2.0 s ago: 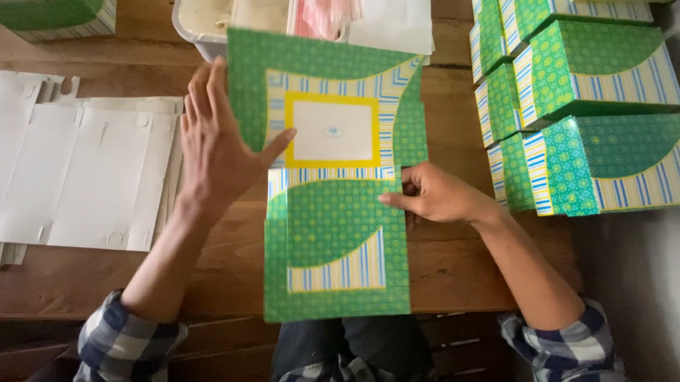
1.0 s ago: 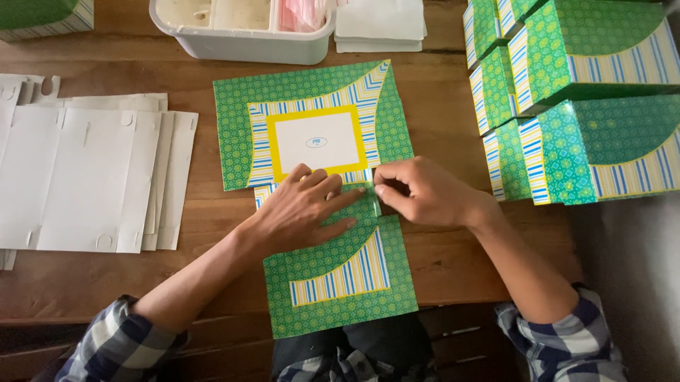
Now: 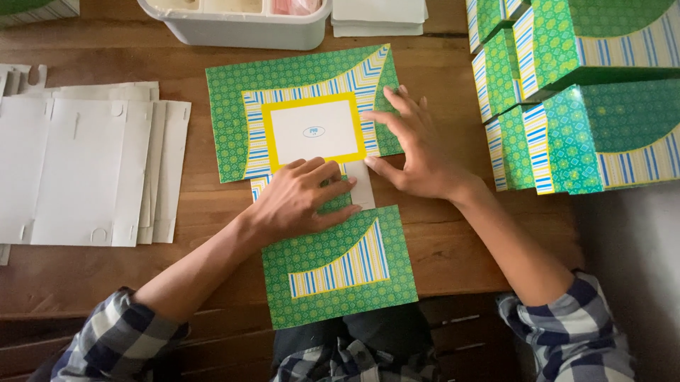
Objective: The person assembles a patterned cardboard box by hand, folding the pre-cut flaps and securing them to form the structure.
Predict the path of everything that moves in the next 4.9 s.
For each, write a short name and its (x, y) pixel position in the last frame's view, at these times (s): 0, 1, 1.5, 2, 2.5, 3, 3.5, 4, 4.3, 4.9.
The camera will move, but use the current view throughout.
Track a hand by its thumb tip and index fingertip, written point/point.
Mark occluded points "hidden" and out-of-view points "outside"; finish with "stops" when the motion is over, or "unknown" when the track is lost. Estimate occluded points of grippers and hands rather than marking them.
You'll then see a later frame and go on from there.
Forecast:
left hand: (356, 208)/(350, 190) (354, 197)/(348, 190) (354, 197)/(349, 190) (355, 197)/(347, 192) (354, 197)/(348, 191) (354, 197)/(346, 191) (354, 197)/(348, 191) (354, 196)/(349, 189) (352, 196)/(350, 188) (299, 164)/(268, 119)
right hand: (366, 160)/(361, 115) (368, 218)/(362, 116) (361, 184)/(360, 112) (360, 154)/(367, 112) (357, 178)/(365, 111) (360, 210)/(365, 110) (357, 180)/(366, 110) (359, 165)/(368, 110) (360, 194)/(366, 111) (366, 201)/(384, 113)

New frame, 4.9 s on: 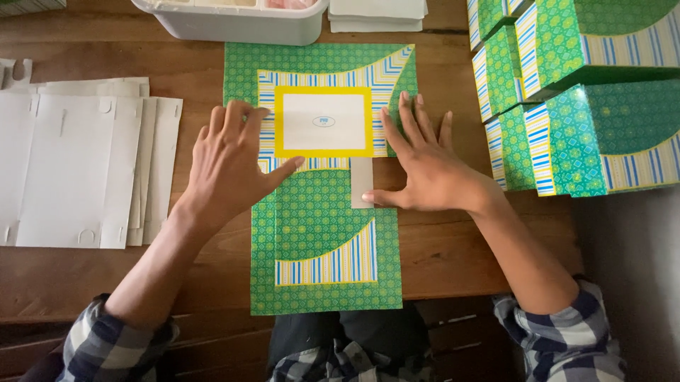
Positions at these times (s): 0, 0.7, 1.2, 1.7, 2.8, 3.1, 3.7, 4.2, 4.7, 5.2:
green patterned cardboard box blank: (324, 176) (324, 175) (323, 177) (327, 177) (332, 179) (334, 183) (333, 184) (338, 180) stops
left hand: (296, 164)/(263, 117) (276, 134)/(224, 90) (248, 99)/(215, 64) (229, 92)/(207, 65) (265, 173)/(261, 125) (266, 178)/(253, 87) (264, 177)/(256, 105) (261, 181)/(215, 85) (249, 215)/(286, 163) (270, 195)/(301, 162)
right hand: (364, 202)/(382, 111) (365, 200)/(384, 108) (365, 200)/(386, 109) (370, 201)/(388, 109) (371, 206)/(317, 155) (366, 210)/(314, 170) (366, 210)/(314, 171) (368, 206)/(319, 167) (368, 208)/(319, 168) (361, 206)/(309, 178)

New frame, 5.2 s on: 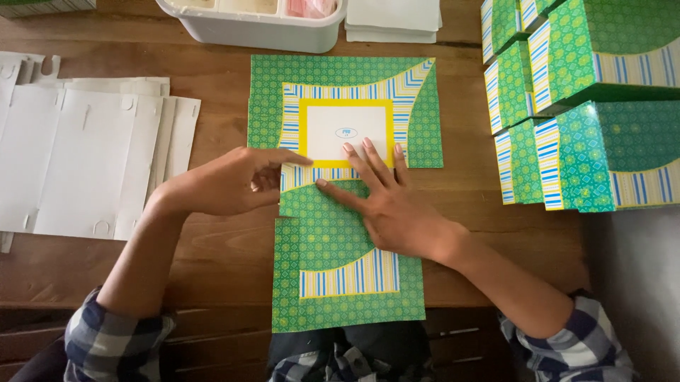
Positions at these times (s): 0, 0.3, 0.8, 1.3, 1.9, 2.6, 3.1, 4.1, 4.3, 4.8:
left hand: (280, 197)/(311, 166) (279, 189)/(298, 149) (289, 179)/(302, 148) (292, 176)/(306, 149) (291, 173)/(306, 153) (292, 170)/(300, 143) (288, 169)/(296, 145) (301, 176)/(297, 147) (293, 181)/(279, 194) (296, 181)/(291, 191)
right hand: (368, 212)/(318, 182) (371, 210)/(317, 186) (337, 216)/(310, 188) (327, 230)/(305, 199) (328, 231)/(318, 208) (327, 234)/(311, 215) (331, 228)/(319, 214) (327, 235)/(300, 206) stops

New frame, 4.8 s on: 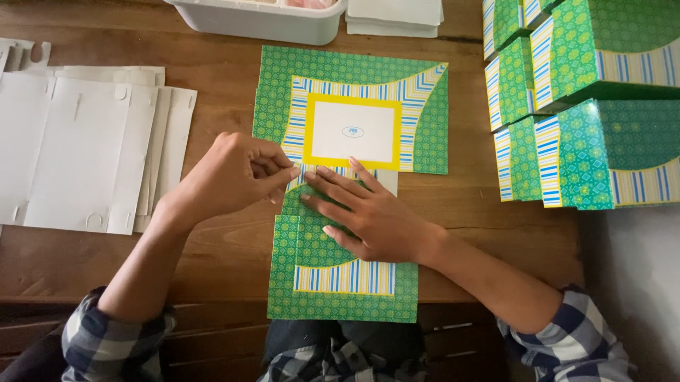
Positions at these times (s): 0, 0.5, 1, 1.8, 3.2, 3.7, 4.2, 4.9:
left hand: (296, 175)/(291, 185) (297, 201)/(313, 184) (300, 196)/(310, 191) (306, 178)/(305, 150) (308, 200)/(310, 148) (308, 200)/(310, 150) (309, 193)/(310, 149) (306, 202)/(310, 148)
right hand: (325, 230)/(302, 202) (324, 231)/(301, 198) (325, 223)/(311, 199) (329, 216)/(311, 197) stops

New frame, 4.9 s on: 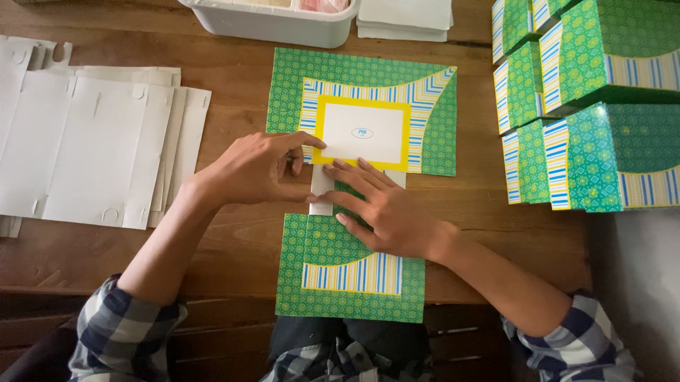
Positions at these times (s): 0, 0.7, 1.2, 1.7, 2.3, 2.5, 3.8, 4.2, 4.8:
green patterned cardboard box blank: (357, 185) (357, 184) (358, 184) (357, 184) (357, 185) (357, 185) (372, 116) (343, 127) (335, 174)
left hand: (315, 201)/(319, 148) (315, 192)/(321, 149) (314, 202)/(320, 149) (317, 187)/(321, 149) (310, 212)/(323, 162) (307, 217)/(322, 167) (271, 129)/(257, 116) (253, 135)/(248, 119) (262, 148)/(269, 143)
right hand: (337, 216)/(321, 199) (337, 217)/(323, 198) (337, 217)/(321, 199) (337, 216)/(321, 198) (340, 218)/(324, 200) (346, 213)/(330, 200) (467, 132)/(429, 137) (413, 161)/(418, 164) (409, 157)/(403, 165)

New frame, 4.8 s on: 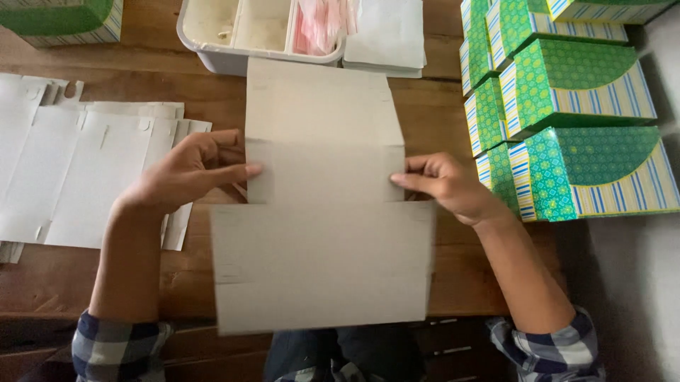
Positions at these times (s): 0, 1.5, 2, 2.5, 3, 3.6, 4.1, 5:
green patterned cardboard box blank: (325, 193) (333, 206) (333, 206) (331, 206) (332, 203) (347, 203) (352, 215) (339, 225)
left hand: (260, 171)/(266, 167) (301, 195)/(301, 166) (289, 204)/(296, 166) (291, 198)/(298, 166) (291, 182)/(298, 159) (280, 191)/(283, 169) (293, 263)/(293, 239) (258, 146)/(256, 128)
right hand: (392, 177)/(386, 184) (369, 188)/(378, 199) (371, 192)/(392, 202) (375, 192)/(396, 205) (384, 188)/(401, 202) (398, 162)/(401, 176) (387, 163)/(385, 165) (382, 176)/(375, 157)

